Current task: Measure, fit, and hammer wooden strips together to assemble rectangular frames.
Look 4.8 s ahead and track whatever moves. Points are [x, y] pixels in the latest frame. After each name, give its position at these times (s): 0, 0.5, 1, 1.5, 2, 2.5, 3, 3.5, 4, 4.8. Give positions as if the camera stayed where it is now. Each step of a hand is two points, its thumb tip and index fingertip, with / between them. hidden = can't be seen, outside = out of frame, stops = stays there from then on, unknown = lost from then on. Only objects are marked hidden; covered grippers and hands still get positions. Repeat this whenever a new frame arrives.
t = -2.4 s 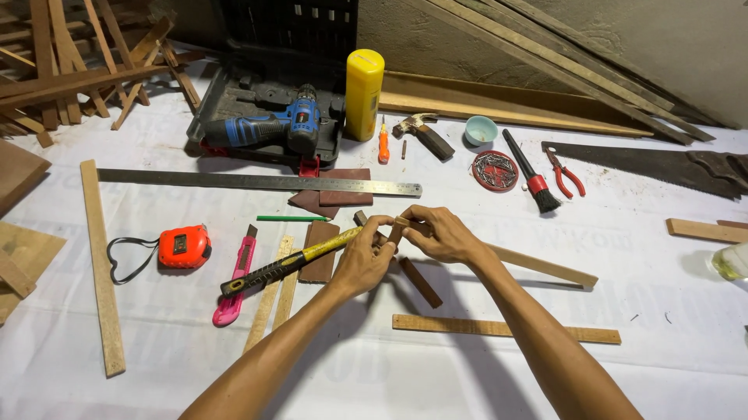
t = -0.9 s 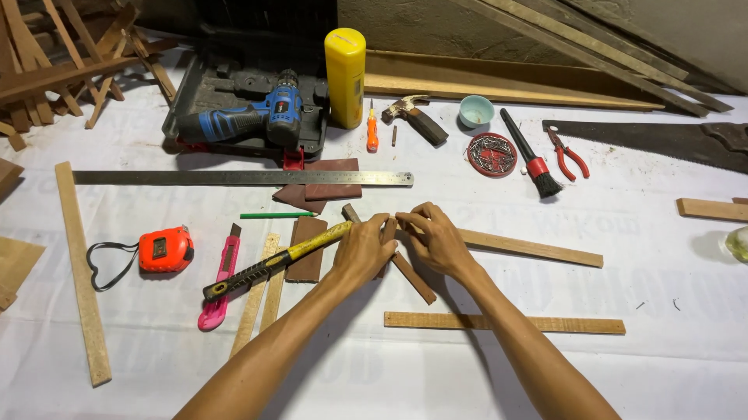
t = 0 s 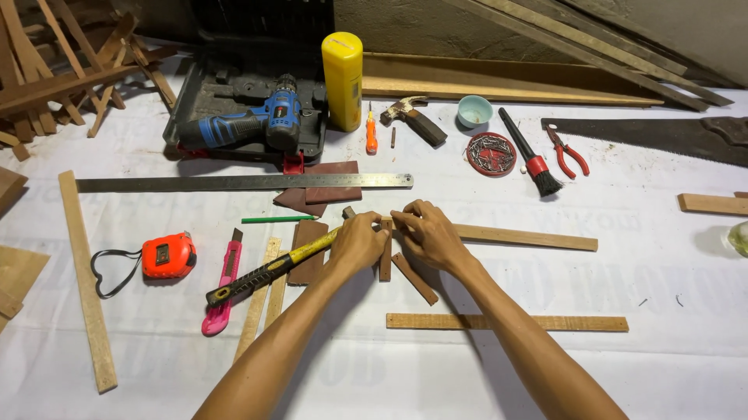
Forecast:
long light wooden strip: [506, 323] [506, 323] [506, 323] [499, 318] [520, 294] [512, 288] [505, 294] [486, 279] [489, 277] [495, 277]
short dark wooden strip: [386, 252] [386, 248] [384, 242] [379, 239] [379, 239] [377, 235] [375, 236] [377, 237] [381, 237] [386, 236]
left hand: [386, 234]/[379, 220] [388, 231]/[379, 226] [379, 257]/[380, 250] [371, 263]/[370, 258] [363, 264]/[368, 259] [377, 260]/[367, 266] [376, 254]/[366, 255] [370, 251]/[371, 260] [375, 252]/[372, 260] [385, 248]/[378, 245]
right hand: [406, 237]/[393, 214] [402, 230]/[396, 215] [414, 255]/[410, 244] [411, 323]/[414, 307] [431, 278]/[437, 266] [425, 270]/[429, 260] [417, 285]/[421, 271] [397, 269]/[399, 257] [399, 268]/[401, 256] [408, 269]/[411, 244]

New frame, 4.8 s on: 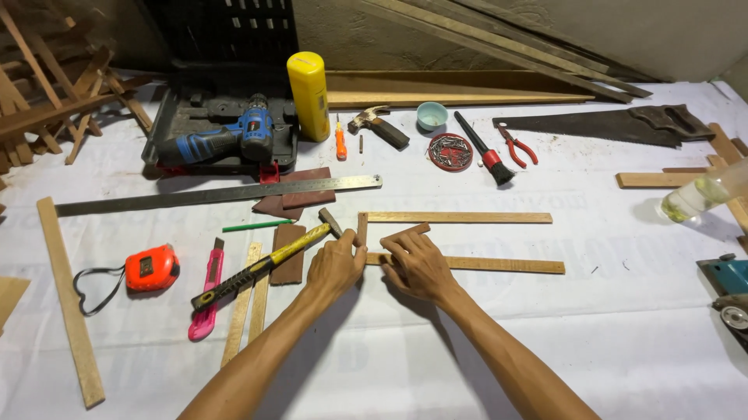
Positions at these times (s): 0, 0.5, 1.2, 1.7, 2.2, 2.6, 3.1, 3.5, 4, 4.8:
long light wooden strip: [464, 264] [456, 255] [456, 255] [456, 255] [456, 255] [456, 255] [465, 259] [462, 257] [459, 248] [464, 253]
short dark wooden strip: [362, 237] [361, 237] [361, 237] [361, 237] [361, 237] [361, 237] [361, 237] [361, 237] [355, 220] [355, 218]
small metal nail: hidden hidden hidden hidden [424, 176] [389, 205] [375, 214] [364, 220] [352, 227] [357, 226]
left hand: [363, 250]/[357, 249] [417, 177]/[415, 181] [432, 153]/[436, 154] [435, 153]/[438, 144] [420, 178]/[417, 181] [390, 212]/[394, 210] [343, 244]/[348, 242] [344, 251]/[346, 250] [350, 231]/[354, 227] [356, 230]/[355, 230]
right hand: [386, 267]/[386, 243] [458, 189]/[457, 174] [445, 158]/[444, 155] [448, 150]/[453, 149] [429, 178]/[433, 175] [398, 211]/[399, 207] [374, 259]/[369, 240] [373, 257]/[362, 246] [373, 248]/[361, 228] [375, 231]/[365, 217]

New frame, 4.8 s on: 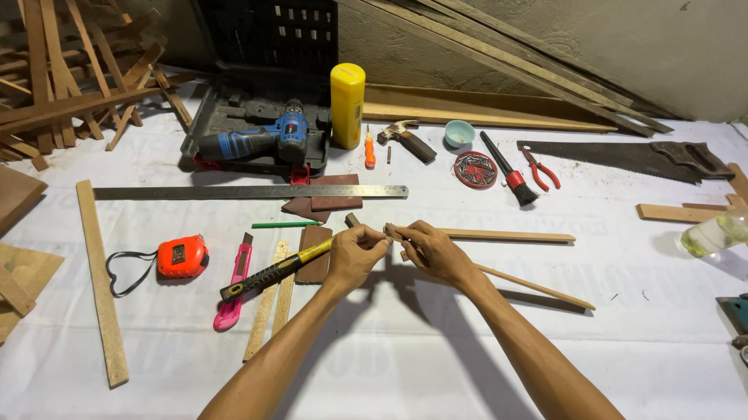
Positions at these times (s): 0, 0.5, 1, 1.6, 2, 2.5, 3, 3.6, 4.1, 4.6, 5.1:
long light wooden strip: [492, 273] [493, 271] [496, 271] [497, 270] [509, 267] [515, 267] stops
short dark wooden strip: [392, 231] [388, 229] [390, 227] [392, 226] [400, 235] [404, 240] [407, 242] stops
small metal nail: [387, 239] [392, 240] [391, 237] [394, 235] [399, 242] [400, 244] [401, 245] [404, 244] [402, 245] [404, 248] hidden
left hand: [387, 242]/[385, 243] [389, 246]/[392, 242] [386, 243]/[389, 241] [389, 239]/[392, 234] [397, 246]/[396, 248] [401, 248]/[399, 252] [401, 252]/[396, 236] [404, 251]/[401, 234] [403, 254]/[402, 238] [407, 257]/[404, 244] [411, 258]/[408, 251]

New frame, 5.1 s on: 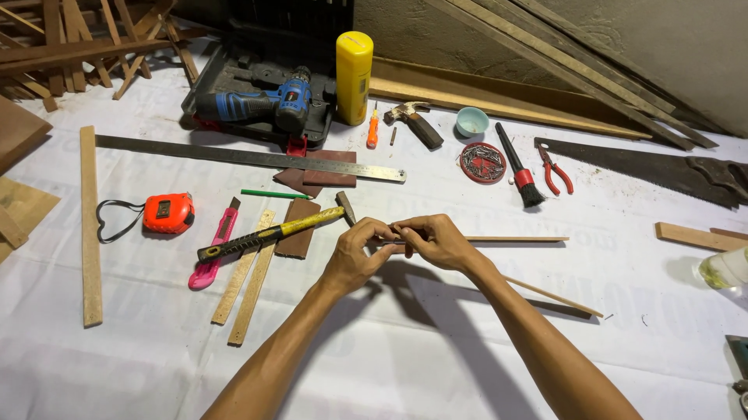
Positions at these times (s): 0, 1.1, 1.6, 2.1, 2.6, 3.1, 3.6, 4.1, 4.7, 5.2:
long light wooden strip: [506, 278] [501, 268] [498, 262] [489, 271] [490, 283] [487, 284] stops
short dark wooden strip: [392, 237] [391, 234] [391, 229] [379, 245] [380, 247] [380, 247] [380, 252] [378, 259] stops
hammer with yellow and black handle: [277, 233] [277, 233] [277, 233] [277, 233] [277, 233] [277, 233] [277, 233] [276, 237] [301, 245] [301, 246]
left hand: [395, 247]/[393, 240] [386, 243]/[389, 237] [387, 236]/[389, 230] [379, 257]/[379, 251] [372, 265]/[371, 266] [368, 263]/[368, 268] [377, 271]/[375, 272] [342, 236]/[339, 215] [351, 239]/[351, 233] [352, 249]/[356, 234]
right hand: [403, 232]/[394, 229] [403, 230]/[396, 224] [400, 226]/[395, 223] [407, 238]/[406, 235] [415, 237]/[421, 240] [414, 237]/[420, 237] [388, 237]/[383, 224] [381, 260]/[384, 226] [381, 270]/[387, 234] [383, 270]/[387, 235]

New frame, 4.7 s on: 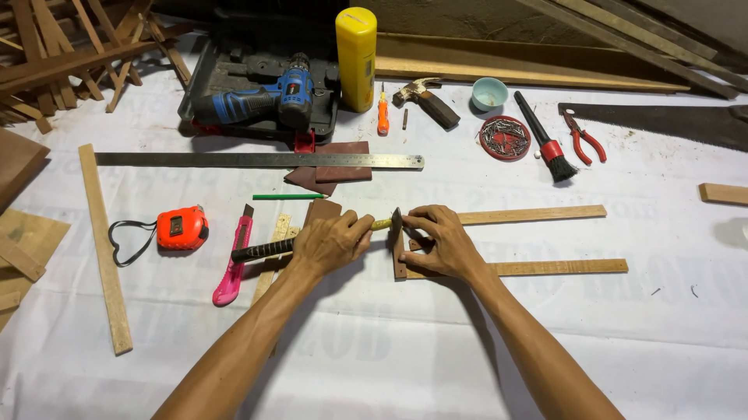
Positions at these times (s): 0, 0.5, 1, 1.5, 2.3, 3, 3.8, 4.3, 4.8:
short dark wooden strip: [420, 244] [420, 244] [420, 244] [420, 244] [420, 244] [458, 236] [615, 251] [609, 236] [608, 234]
hammer with yellow and black handle: [316, 240] [316, 242] [304, 238] [299, 234] stops
left hand: [367, 229]/[366, 222] [369, 240]/[372, 224] [371, 254]/[370, 219] [405, 288]/[403, 213] [410, 287]/[407, 220] [420, 255]/[413, 235] [601, 243]/[600, 244] [603, 230]/[595, 233] [604, 230]/[594, 236]
right hand: [402, 259]/[405, 221] [404, 259]/[405, 222] [422, 266]/[422, 229] [459, 275]/[465, 257] [479, 266]/[480, 246] [463, 247]/[467, 236] [642, 280]/[635, 263] [624, 264]/[621, 253] [621, 263]/[617, 253]

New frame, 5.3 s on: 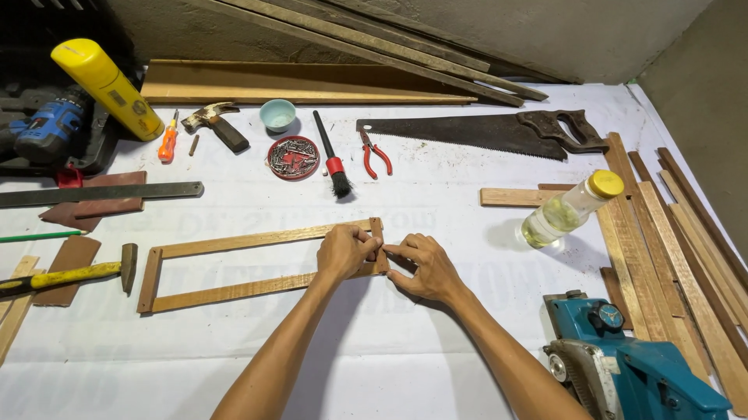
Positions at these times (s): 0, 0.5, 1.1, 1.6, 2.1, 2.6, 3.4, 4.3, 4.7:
small metal nail: hidden hidden hidden hidden hidden hidden hidden [346, 175] [372, 237]
left hand: [379, 242]/[371, 249] [380, 243]/[372, 249] [380, 245]/[374, 253] [378, 251]/[373, 251] [360, 259]/[355, 237] [281, 195]/[278, 182] [287, 151]/[287, 143] [338, 184]/[341, 169] [370, 242]/[370, 233]
right hand: [390, 273]/[386, 252] [392, 272]/[388, 252] [392, 271]/[389, 254] [386, 274]/[386, 258] [379, 258]/[389, 243] [313, 193]/[315, 175] [296, 151]/[299, 146] [352, 179]/[349, 182] [384, 249]/[381, 244]

